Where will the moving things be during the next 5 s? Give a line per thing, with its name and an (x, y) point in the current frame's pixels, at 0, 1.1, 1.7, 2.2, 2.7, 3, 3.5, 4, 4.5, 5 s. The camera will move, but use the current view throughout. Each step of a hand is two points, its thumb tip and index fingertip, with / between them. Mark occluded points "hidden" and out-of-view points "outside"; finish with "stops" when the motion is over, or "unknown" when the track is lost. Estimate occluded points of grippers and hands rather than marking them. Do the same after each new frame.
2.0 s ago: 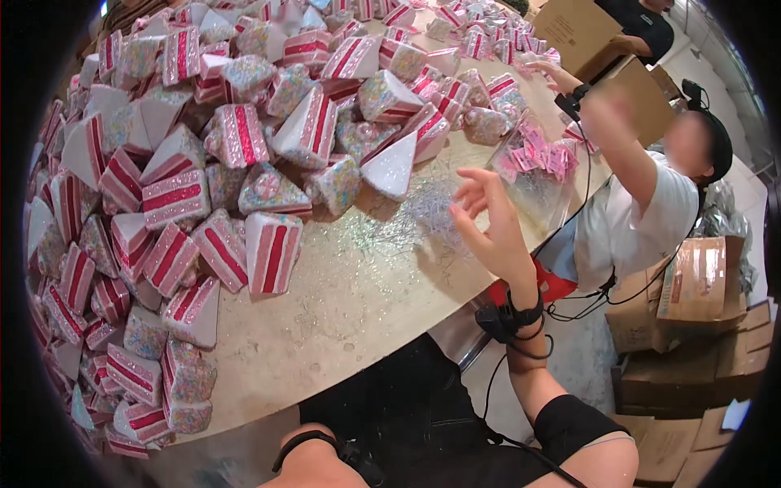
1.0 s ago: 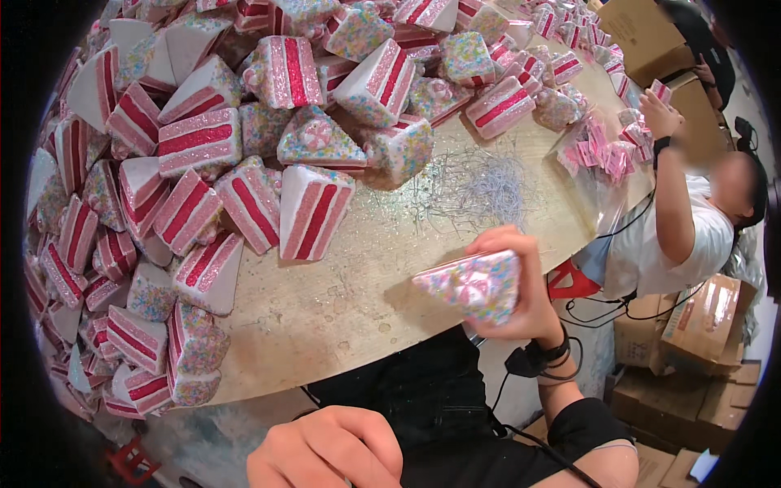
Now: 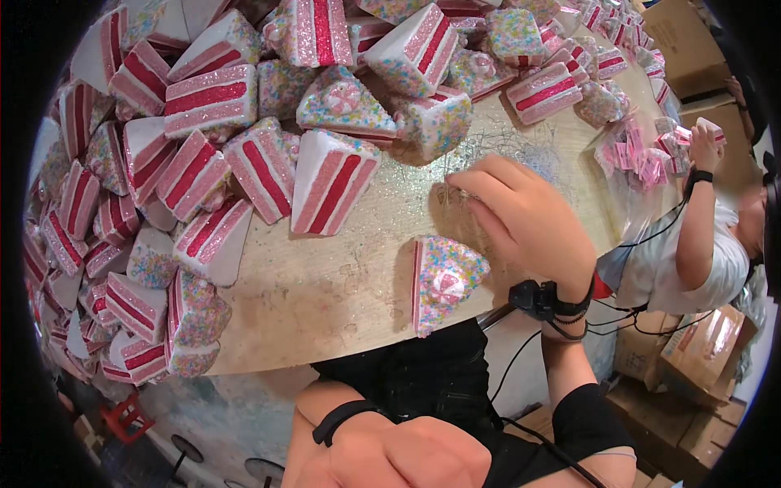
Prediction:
left hand: outside outside outside outside/(393, 481) (381, 291)/(360, 320) (380, 292)/(358, 320) (403, 300)/(371, 320) (413, 316)/(384, 331) (411, 324)/(394, 338) (420, 322)/(416, 318)
right hand: (474, 214)/(461, 188) (455, 212)/(461, 203) (456, 206)/(461, 197) (465, 181)/(470, 169) (489, 179)/(470, 166) (470, 179)/(469, 166) (471, 182)/(467, 169) (475, 181)/(471, 167) (470, 192)/(469, 178) (639, 186)/(641, 179)

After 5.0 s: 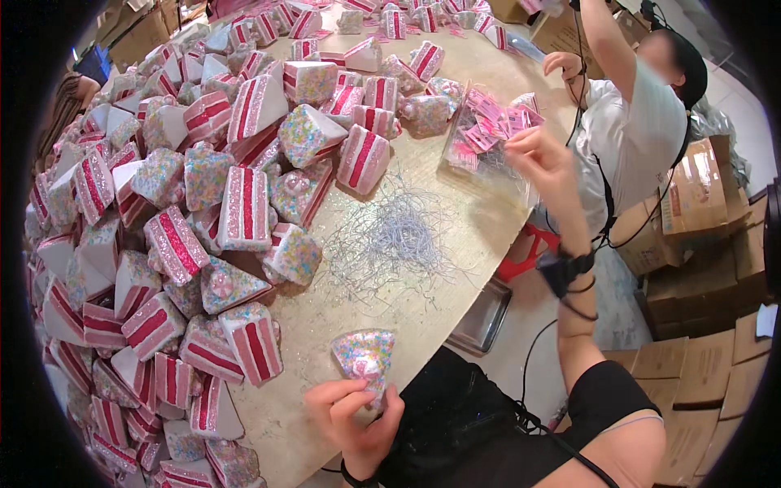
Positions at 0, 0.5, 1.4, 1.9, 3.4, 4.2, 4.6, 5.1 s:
pink paper tag: hidden hidden (499, 104) (464, 375) (472, 392) (458, 403) stops
thin silver string: hidden hidden hidden hidden (419, 406) (401, 415) stops
left hand: (385, 392)/(368, 396) (372, 387)/(361, 389) (374, 383)/(366, 385) (392, 415)/(352, 412) (404, 407)/(387, 404) (382, 409)/(375, 407) (397, 415)/(378, 408) (393, 411)/(375, 415)
right hand: (506, 155)/(504, 149) (497, 116)/(494, 112) (517, 77)/(508, 76) (400, 378)/(390, 375) (414, 411)/(414, 407) (397, 416)/(399, 410) (407, 417)/(408, 411) (402, 417)/(402, 413)

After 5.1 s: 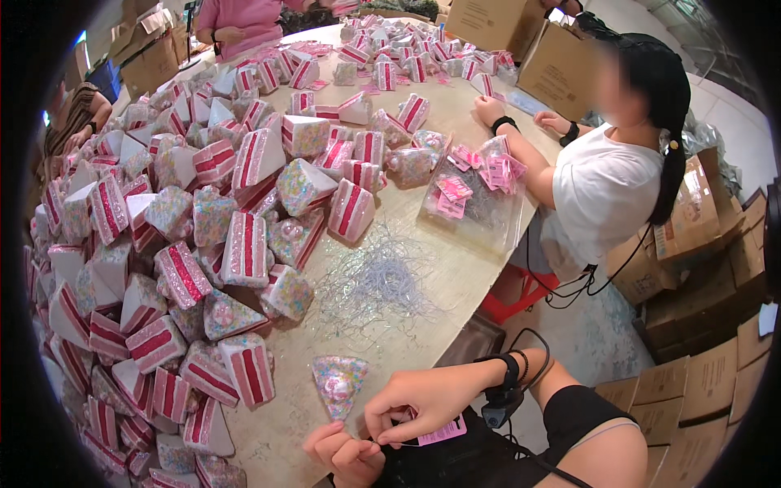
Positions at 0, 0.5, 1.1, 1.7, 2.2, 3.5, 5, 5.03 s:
pink cake slice ornament: (339, 384) (339, 384) (339, 384) (339, 384) (339, 384) (341, 383) (329, 401) (327, 401)
pink paper tag: (442, 429) (393, 433) (405, 423) (404, 422) (399, 416) hidden hidden hidden
thin silver string: (388, 444) hidden hidden hidden hidden (369, 381) (372, 389) (370, 389)
left hand: (378, 438)/(361, 441) (381, 449)/(359, 452) (394, 445)/(379, 451) (392, 440)/(380, 444) (392, 435)/(382, 438) (368, 402)/(320, 377) (357, 411)/(349, 408) (357, 411)/(348, 409)
right hand: (385, 442)/(386, 439) (387, 454)/(369, 445) (396, 446)/(387, 449) (395, 442)/(388, 441) (392, 437)/(387, 435) (380, 379)/(377, 374) (385, 392)/(374, 383) (386, 395)/(374, 384)

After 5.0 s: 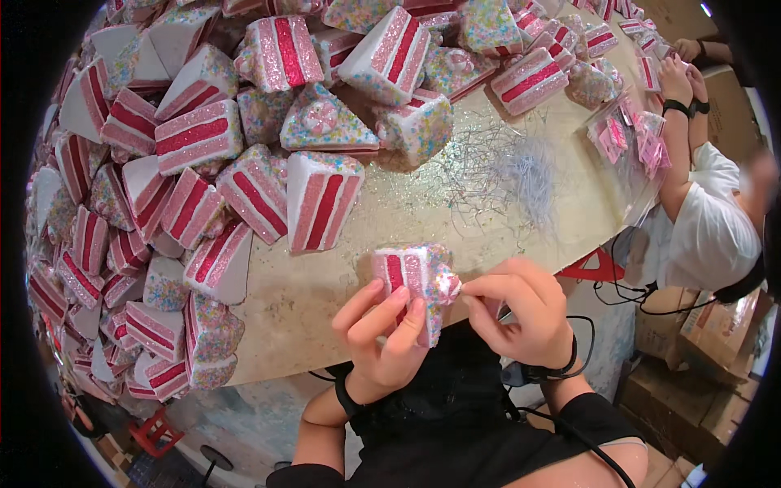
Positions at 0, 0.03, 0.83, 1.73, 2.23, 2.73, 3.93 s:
pink cake slice ornament: (415, 287) (413, 286) (423, 287) (650, 36) hidden hidden hidden
clear plastic bag of pink tags: (626, 150) (626, 150) (626, 150) (626, 150) (625, 150) (620, 151) (597, 157)
left hand: (417, 302)/(424, 301) (417, 302)/(422, 301) (418, 302)/(431, 305) (435, 290)/(431, 268) stops
right hand: (469, 298)/(473, 285) (470, 303)/(473, 287) (467, 304)/(472, 293) (693, 84)/(691, 81) (617, 155)/(618, 132) (591, 151)/(602, 135) (665, 139)/(639, 139)

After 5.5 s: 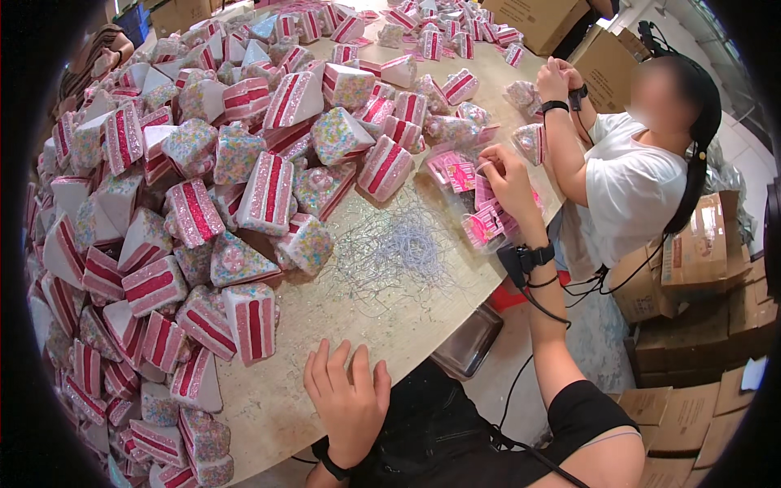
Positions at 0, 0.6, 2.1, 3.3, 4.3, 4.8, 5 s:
right hand: (484, 161)/(483, 157) (517, 149)/(518, 140) (356, 359)/(342, 347) (354, 372)/(348, 358) (362, 383)/(352, 377) (364, 380)/(346, 371) (365, 378)/(348, 367)

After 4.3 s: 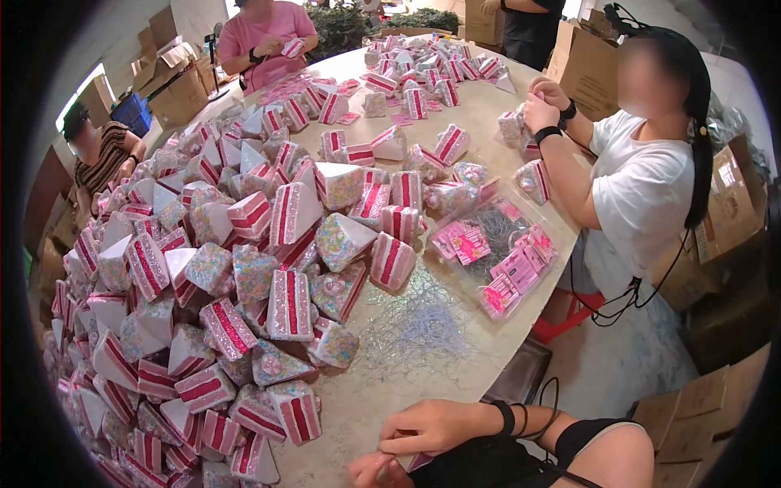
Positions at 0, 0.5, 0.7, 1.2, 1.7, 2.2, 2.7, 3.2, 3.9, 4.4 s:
pink paper tag: (421, 461) (424, 459) (424, 461) (444, 441) (434, 440) (436, 434) (423, 450) (430, 448) (429, 452) (420, 458)
left hand: (397, 458)/(383, 455) (390, 452)/(377, 456) (388, 449)/(374, 455) (387, 442)/(382, 439) (401, 439)/(393, 441) (411, 442)/(410, 445) (410, 451)/(403, 465) (416, 446)/(407, 443) (420, 447)/(420, 446) (409, 445)/(402, 444)
right hand: (403, 449)/(392, 447) (404, 447)/(387, 442) (405, 445)/(387, 439) (416, 438)/(411, 428) (413, 432)/(401, 428) (412, 429)/(412, 426) (410, 445)/(405, 449) (421, 441)/(419, 440) (429, 448)/(426, 444) (423, 443)/(406, 441)

